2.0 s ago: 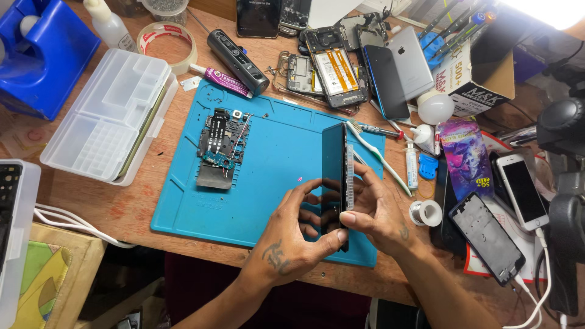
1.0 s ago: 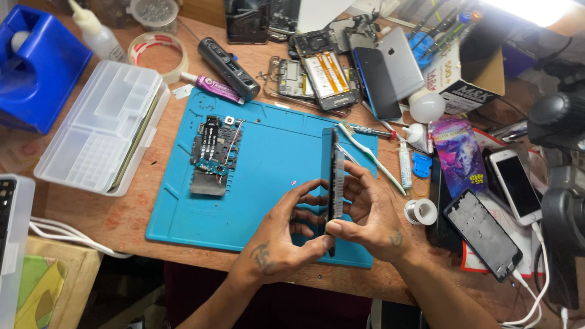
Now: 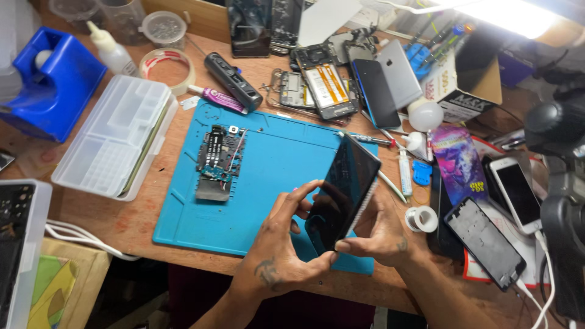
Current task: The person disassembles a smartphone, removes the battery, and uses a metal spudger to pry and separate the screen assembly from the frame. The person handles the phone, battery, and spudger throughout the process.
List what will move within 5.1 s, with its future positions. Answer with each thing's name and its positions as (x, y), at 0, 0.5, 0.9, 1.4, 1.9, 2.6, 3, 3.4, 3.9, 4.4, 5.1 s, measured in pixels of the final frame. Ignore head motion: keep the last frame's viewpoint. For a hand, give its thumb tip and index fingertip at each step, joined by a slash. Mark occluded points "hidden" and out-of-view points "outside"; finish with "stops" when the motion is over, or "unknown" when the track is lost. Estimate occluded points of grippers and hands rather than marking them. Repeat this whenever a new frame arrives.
smartphone frame: (352, 197) (345, 198) (345, 206) (342, 203) (316, 215) (311, 211) (310, 207) (306, 208) (302, 207) (304, 206) (307, 206)
phone screen panel: (343, 195) (343, 196) (344, 205) (342, 201) (316, 214) (313, 218) (312, 213) stops
colorful purple plastic card: (459, 165) (459, 165) (459, 165) (459, 165) (459, 165) (470, 159) (456, 167) (440, 160) (396, 212) (378, 221) (401, 206)
left hand: (333, 261)/(318, 180) (336, 260)/(313, 186) (323, 259)/(306, 182) (308, 250)/(311, 178) (281, 247)/(287, 188) (274, 217)/(297, 202) (280, 220)/(292, 201) stops
right hand: (337, 245)/(332, 179) (339, 248)/(327, 188) (333, 255)/(340, 163) (331, 245)/(338, 164) (356, 201)/(345, 167) (453, 184)/(499, 152) (460, 181)/(474, 181) (374, 194)/(387, 187) (336, 204)/(353, 200) (324, 215)/(337, 206) (345, 213)/(345, 203)

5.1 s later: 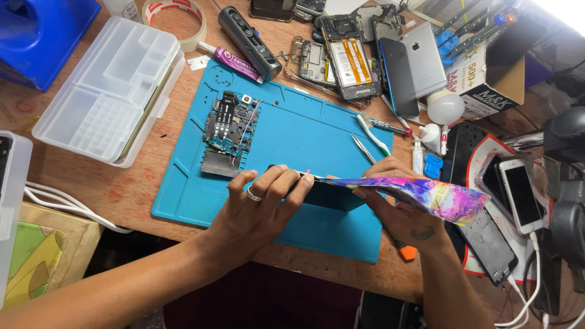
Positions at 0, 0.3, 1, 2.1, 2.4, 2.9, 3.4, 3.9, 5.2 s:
colorful purple plastic card: (416, 195) (419, 193) (422, 196) (427, 198) (428, 197) (429, 197) (432, 198) (427, 196) (401, 148)
left hand: (287, 197)/(306, 178) (285, 195)/(306, 178) (284, 193)/(307, 177) (287, 193)/(308, 177) (286, 194)/(308, 176) (287, 194)/(309, 178) (288, 193)/(309, 177) (286, 194)/(308, 176) (261, 205)/(294, 171)
right hand: (357, 197)/(360, 187) (359, 198)/(362, 184) (365, 197)/(367, 184) (369, 213)/(372, 184) (415, 228)/(388, 203) (398, 241)/(379, 203) (384, 200)/(380, 177) (373, 199)/(374, 184) (363, 171)/(366, 173)

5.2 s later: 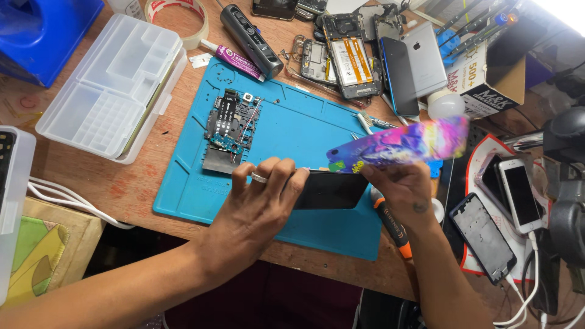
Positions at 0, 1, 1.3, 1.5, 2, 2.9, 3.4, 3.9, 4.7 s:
smartphone frame: (315, 186) (304, 201) (304, 201) (304, 202) (305, 200) (306, 203) (305, 202) (317, 205) (319, 212)
phone screen panel: (317, 190) (305, 201) (305, 201) (305, 202) (306, 200) (307, 203) (310, 202) (323, 204) (335, 213)
colorful purple plastic card: (402, 145) (358, 141) (359, 142) (360, 143) (368, 145) (439, 178) stops
left hand: (263, 202)/(296, 169) (273, 234)/(288, 177) (274, 235)/(287, 177) (274, 235)/(286, 176) (275, 232)/(286, 175) (285, 238)/(296, 169) (301, 237)/(315, 156) (315, 240)/(323, 167) (325, 256)/(327, 182)
right hand: (364, 170)/(367, 172) (340, 171)/(347, 166) (342, 170)/(346, 169) (341, 171)/(347, 173) (347, 166)/(346, 161) (460, 182)/(502, 164) (321, 232)/(313, 160) (327, 224)/(324, 163) (322, 234)/(331, 171)

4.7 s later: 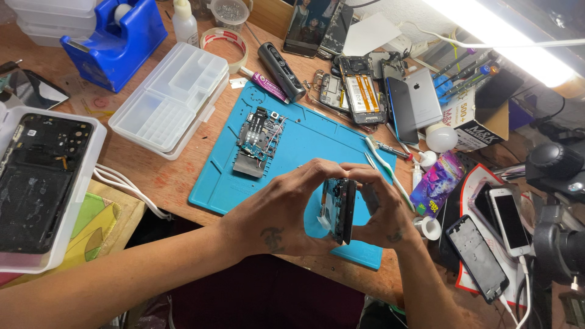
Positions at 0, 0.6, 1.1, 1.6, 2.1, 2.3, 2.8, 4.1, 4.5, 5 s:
smartphone frame: (335, 209) (332, 205) (332, 198) (328, 191) (351, 179) (363, 176) (384, 174) (374, 177) (373, 180) (351, 189)
phone screen panel: (349, 211) (355, 206) (355, 201) (357, 195) (394, 180) (402, 186) (423, 186) (413, 190) (413, 191) (357, 183)
left hand: (341, 244)/(346, 177) (341, 241)/(348, 172) (342, 236)/(340, 164) (335, 228)/(332, 157) (346, 215)/(341, 143) (337, 218)/(335, 164) (335, 230)/(324, 198) (337, 225)/(333, 163) (338, 228)/(336, 165) (332, 183)/(324, 150)
right hand: (334, 236)/(346, 177) (340, 235)/(353, 174) (342, 235)/(356, 175) (343, 233)/(360, 174) (365, 213)/(361, 157) (382, 207)/(367, 157) (401, 201)/(379, 174) (388, 202)/(377, 167) (388, 203)/(371, 158) (378, 173)/(337, 170)

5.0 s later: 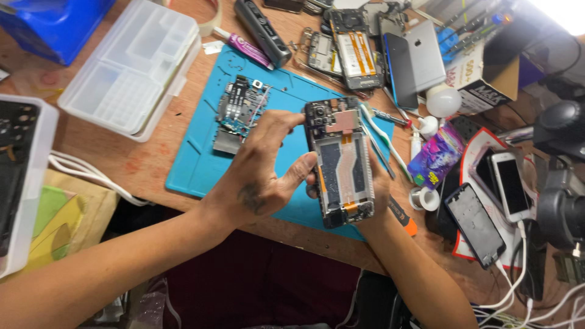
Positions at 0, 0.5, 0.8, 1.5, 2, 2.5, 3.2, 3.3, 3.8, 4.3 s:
smartphone frame: (339, 162) (331, 166) (330, 159) (318, 153) (298, 161) (296, 183) (269, 138) (271, 137) (264, 135) (259, 144)
phone screen panel: (347, 154) (294, 148) (312, 145) (357, 138) (370, 137) (365, 140) (358, 145) (356, 147) (349, 142) (338, 141)
left hand: (315, 158)/(307, 119) (316, 165)/(300, 125) (320, 171)/(302, 121) (339, 204)/(286, 126) (334, 195)/(277, 125) (322, 220)/(268, 136) (270, 140)/(252, 84) (268, 137)/(251, 83) (254, 127)/(266, 108) (247, 138)/(263, 128)
right hand: (369, 142)/(324, 140) (350, 146)/(310, 152) (356, 143)/(313, 138) (385, 142)/(330, 132) (410, 145)/(359, 113) (381, 134)/(352, 119) (383, 132)/(345, 122) (380, 132)/(341, 124) (360, 131)/(337, 128) (337, 143)/(342, 103)

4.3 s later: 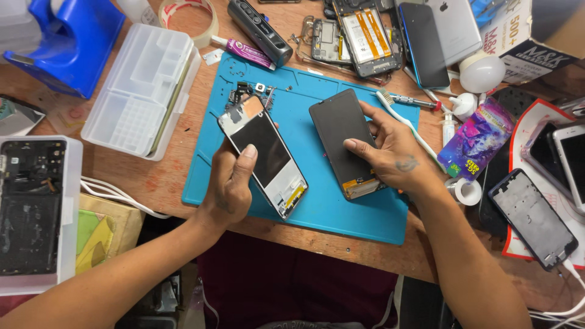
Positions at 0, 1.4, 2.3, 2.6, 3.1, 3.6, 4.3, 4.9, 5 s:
smartphone frame: (263, 155) (249, 121) (306, 188) (306, 193) (302, 196) (304, 196) (305, 194) (309, 187) (312, 188)
phone screen panel: (347, 143) (326, 123) (338, 123) stops
metal tweezers: (399, 156) (399, 156) (399, 156) (399, 156) (399, 156) (399, 156) (399, 156) (394, 142) (390, 141)
left hand: (249, 152)/(267, 138) (235, 110)/(230, 84) (265, 193)/(248, 161) (273, 217)/(249, 161) (270, 220)/(248, 163) (269, 217)/(251, 180) (267, 218)/(258, 167) (272, 218)/(266, 162) (274, 218)/(267, 164)
right hand: (346, 144)/(350, 102) (318, 146)/(340, 103) (317, 225)/(332, 153) (322, 230)/(330, 158) (319, 236)/(328, 159) (322, 235)/(333, 159) (320, 233)/(323, 163) (395, 147)/(399, 138) (402, 148)/(406, 138)

